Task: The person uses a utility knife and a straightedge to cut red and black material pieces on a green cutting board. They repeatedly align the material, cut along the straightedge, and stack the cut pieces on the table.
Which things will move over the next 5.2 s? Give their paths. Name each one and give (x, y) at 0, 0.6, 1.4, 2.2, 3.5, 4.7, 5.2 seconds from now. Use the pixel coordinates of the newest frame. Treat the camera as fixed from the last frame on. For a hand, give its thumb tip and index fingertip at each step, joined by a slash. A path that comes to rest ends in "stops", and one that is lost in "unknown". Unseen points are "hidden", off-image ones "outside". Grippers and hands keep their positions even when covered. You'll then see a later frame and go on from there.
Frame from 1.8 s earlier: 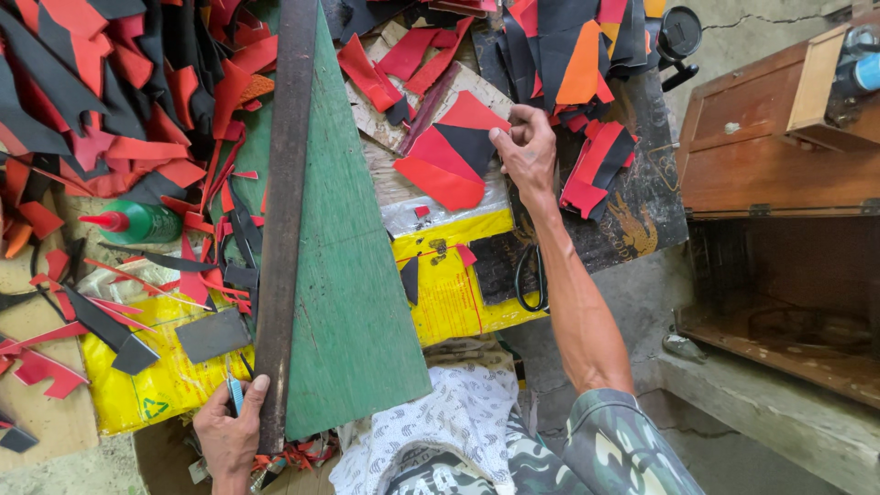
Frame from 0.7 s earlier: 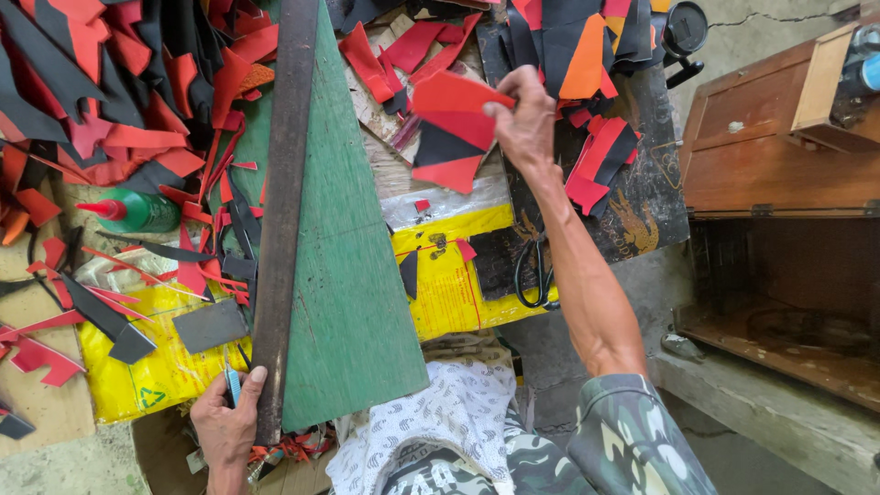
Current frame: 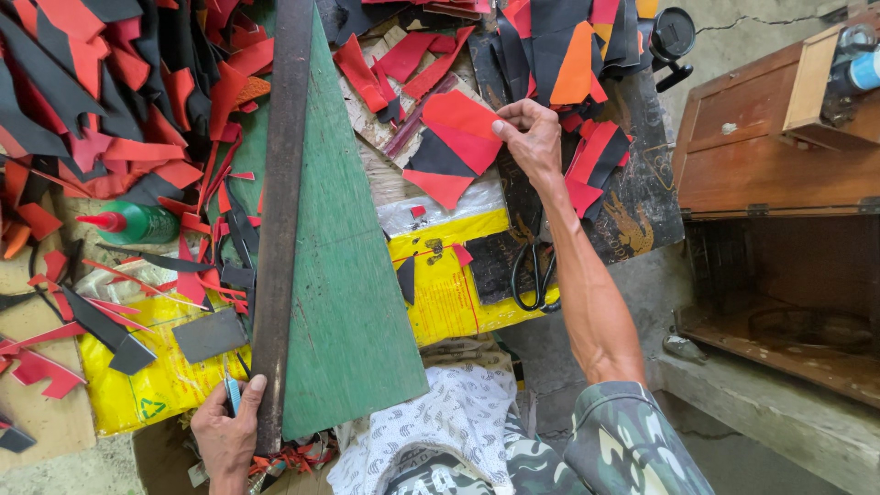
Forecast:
red and black patchwork piece: (452, 147) (452, 146) (450, 132) (452, 137) (448, 117) (371, 230) (384, 213)
long dark metal straightedge: (280, 209) (280, 209) (280, 209) (280, 209) (283, 218) (252, 251) (319, 234)
light blue utility knife: (232, 395) (235, 393) (233, 394) (231, 393) (237, 388) (155, 407) (275, 392)
left hand: (258, 380)/(251, 393) (260, 380)/(254, 394) (257, 379)/(250, 393) (256, 380)/(250, 392) (261, 374)/(253, 389) (197, 404)/(204, 394) (302, 384)/(310, 374)
right hand: (496, 123)/(499, 114) (488, 125)/(503, 119) (496, 80)/(492, 84) (520, 105)/(514, 97) (496, 112)/(504, 97) (354, 172)/(321, 154) (429, 209)/(438, 169)

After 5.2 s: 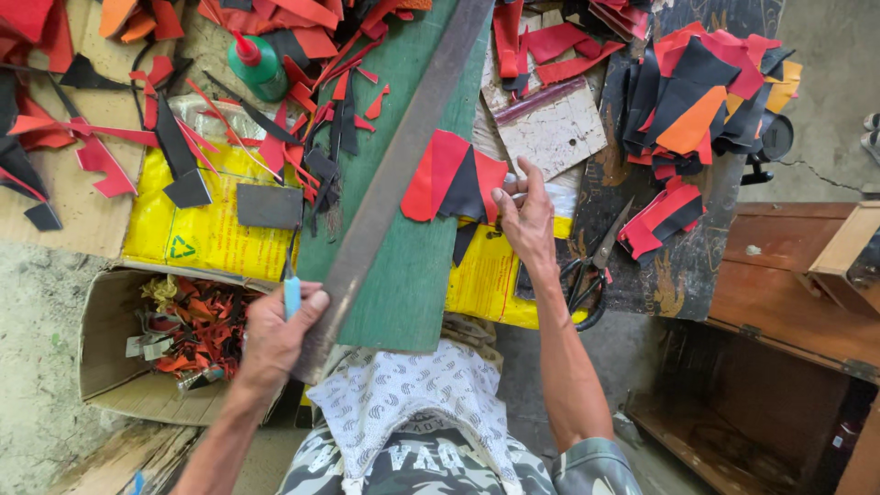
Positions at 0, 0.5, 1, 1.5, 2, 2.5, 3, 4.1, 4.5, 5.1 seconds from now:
red and black patchwork piece: (454, 179) (449, 161) (445, 147) (445, 146) (441, 149) (441, 149) (446, 141) (446, 125) stops
long dark metal straightedge: (399, 168) (415, 177) (407, 172) (406, 175) (407, 174) (407, 170) (409, 169) stops
light blue utility knife: (291, 294) (329, 343) (330, 331) (334, 330) (331, 325) (330, 324) (334, 322) (402, 131) (403, 129) (405, 136)
left hand: (321, 298)/(327, 294) (354, 334)/(353, 325) (353, 320)/(348, 317) (355, 320)/(340, 342) (352, 322)/(336, 336) (351, 323)/(339, 329) (353, 322)/(336, 335) (402, 135)/(402, 122) (403, 131)/(404, 123) (404, 144)/(402, 148)
right hand: (498, 194)/(522, 161) (485, 187)/(507, 161) (484, 170)/(505, 143) (482, 165)/(503, 141) (558, 158)/(581, 148) (560, 150)/(611, 129) (422, 176)/(433, 130) (408, 203)/(423, 113) (410, 202)/(423, 115) (419, 204)/(423, 117)

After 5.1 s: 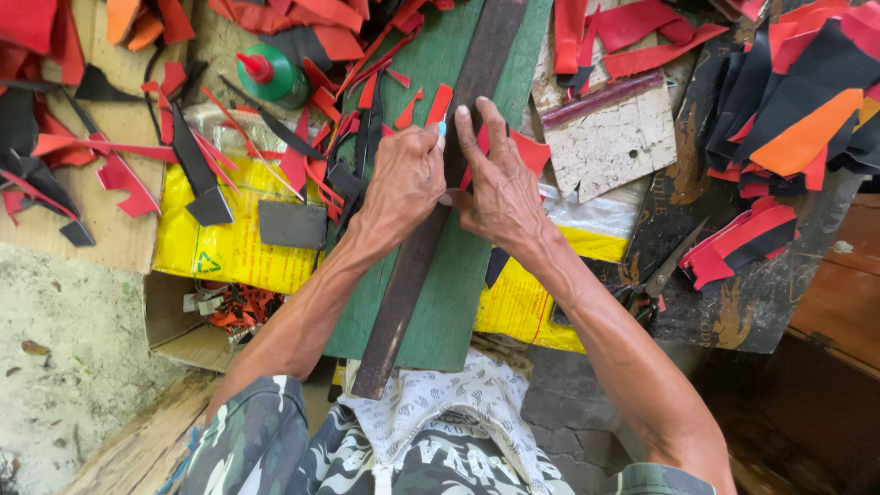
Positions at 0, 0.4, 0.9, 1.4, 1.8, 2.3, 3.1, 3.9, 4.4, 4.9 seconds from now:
light blue utility knife: (441, 131) (411, 224) (437, 126) (443, 121) (437, 138) (410, 217) (434, 129) (444, 115) (349, 213) (305, 243)
long narrow red-orange strip: hidden hidden hidden hidden hidden hidden hidden hidden (432, 121) (274, 88)
left hand: (440, 140)/(438, 143) (408, 238)/(410, 233) (435, 133)/(438, 124) (441, 134)/(437, 139) (436, 150)/(432, 151) (408, 230)/(410, 222) (435, 138)/(442, 130) (446, 125)/(440, 136) (357, 226)/(360, 206) (310, 254)/(314, 239)
right hand: (453, 204)/(463, 109) (448, 201)/(464, 105) (449, 199)/(465, 106) (448, 202)/(463, 108) (451, 198)/(462, 104) (446, 198)/(463, 101) (451, 189)/(466, 100) (454, 191)/(465, 99) (433, 133)/(458, 64) (417, 105)/(413, 63)

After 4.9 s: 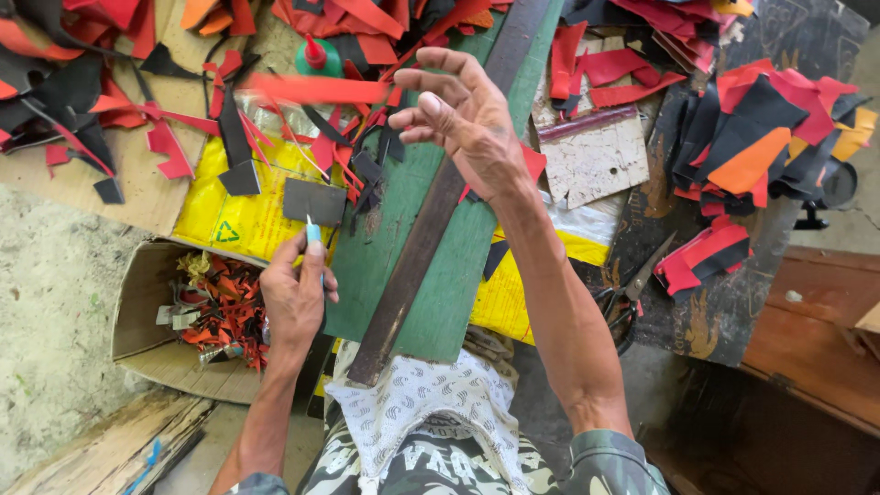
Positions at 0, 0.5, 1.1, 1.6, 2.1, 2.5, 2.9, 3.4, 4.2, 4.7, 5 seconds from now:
red and black patchwork piece: (528, 162) (501, 167) (597, 179) (600, 158) (605, 158) (580, 167) (573, 173) (576, 167) (571, 168) (573, 167) (579, 161)
long dark metal straightedge: (447, 184) (453, 171) (438, 168) (438, 167) (441, 160) stops
light blue utility knife: (314, 237) (385, 287) (341, 277) (337, 277) (332, 275) stops
long narrow red-orange strip: (314, 89) (236, 57) stops
left hand: (318, 246)/(322, 235) (410, 312)/(379, 286) (370, 283)/(353, 272) (366, 287)/(351, 276) stops
right hand: (438, 110)/(436, 78) (508, 193)/(547, 165) (639, 171)/(652, 154) (632, 210)/(638, 206) (637, 180)/(661, 174) (615, 193)/(633, 183) (614, 189)/(627, 178) (620, 184)/(630, 171) (629, 194)/(633, 187) (618, 188)/(633, 187) (543, 203)/(575, 179)

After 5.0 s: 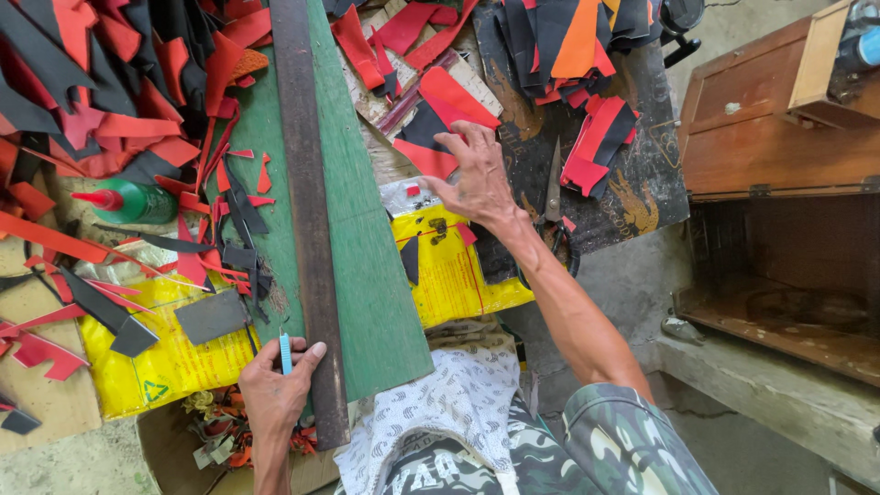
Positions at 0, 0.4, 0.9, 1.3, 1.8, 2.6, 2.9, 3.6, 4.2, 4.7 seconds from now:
red and black patchwork piece: (440, 121) (465, 104) (498, 102) (442, 118) (442, 117) (343, 164) (339, 167) (331, 178) stops
long dark metal straightedge: (308, 203) (308, 203) (308, 203) (308, 203) (309, 207) (326, 229) (333, 223) (331, 228) (333, 223) (333, 219)
light blue utility knife: (285, 353) (288, 351) (293, 350) (291, 351) (299, 351) (321, 363) (338, 350) (336, 364) stops
left hand: (319, 347)/(303, 342) (322, 346)/(305, 342) (324, 346)/(308, 343) (324, 344)/(308, 343) (333, 351)/(314, 358) (341, 350)/(339, 346) (353, 336)/(347, 351) (353, 349)/(345, 358) stops
right hand: (431, 178)/(445, 140) (493, 106)/(486, 125) (531, 111)/(515, 111) (433, 176)/(457, 155) (461, 148)/(496, 100) (369, 138)/(367, 111) (363, 137)/(361, 106) (345, 158)/(335, 133) (341, 167)/(327, 136) (390, 117)/(382, 107)

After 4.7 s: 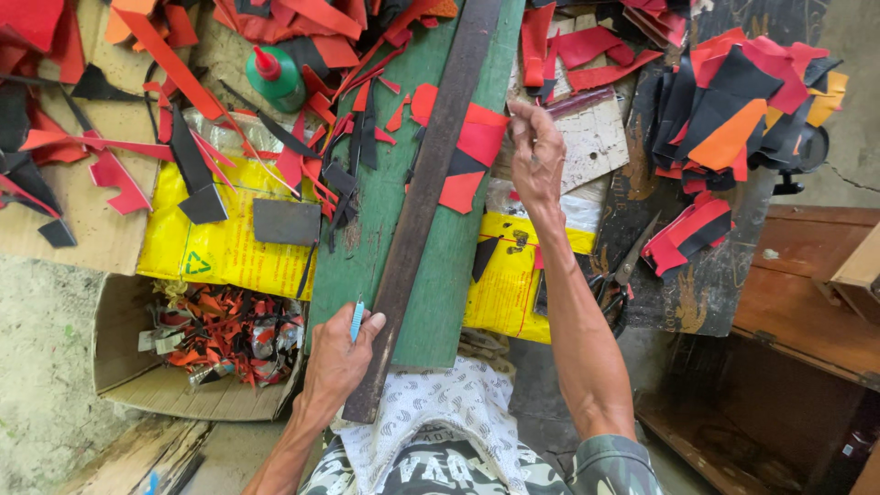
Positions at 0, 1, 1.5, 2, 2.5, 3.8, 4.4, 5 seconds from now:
red and black patchwork piece: (462, 147) (465, 147) (464, 148) (467, 148) (467, 147) (466, 237) (464, 248) (449, 227)
long dark metal straightedge: (426, 186) (429, 182) (427, 183) (428, 182) (424, 170) (396, 133) stops
light blue utility knife: (357, 320) (366, 319) (362, 317) (364, 315) (349, 315) (341, 188) stops
small tapered red piece: hidden hidden hidden hidden hidden (509, 220) (501, 236) (537, 263)
left hand: (380, 315)/(366, 323) (389, 315)/(372, 322) (383, 313)/(369, 320) (385, 312)/(369, 320) (372, 306)/(357, 311) (492, 187)/(494, 172) (494, 179)/(490, 182) (480, 174)/(490, 168)
right hand: (517, 118)/(513, 106) (499, 124)/(505, 110) (507, 118)/(505, 108) (516, 109)/(510, 102) (497, 120)/(503, 103) (504, 234)/(511, 202) (507, 196)/(517, 198) (540, 214)/(545, 203)

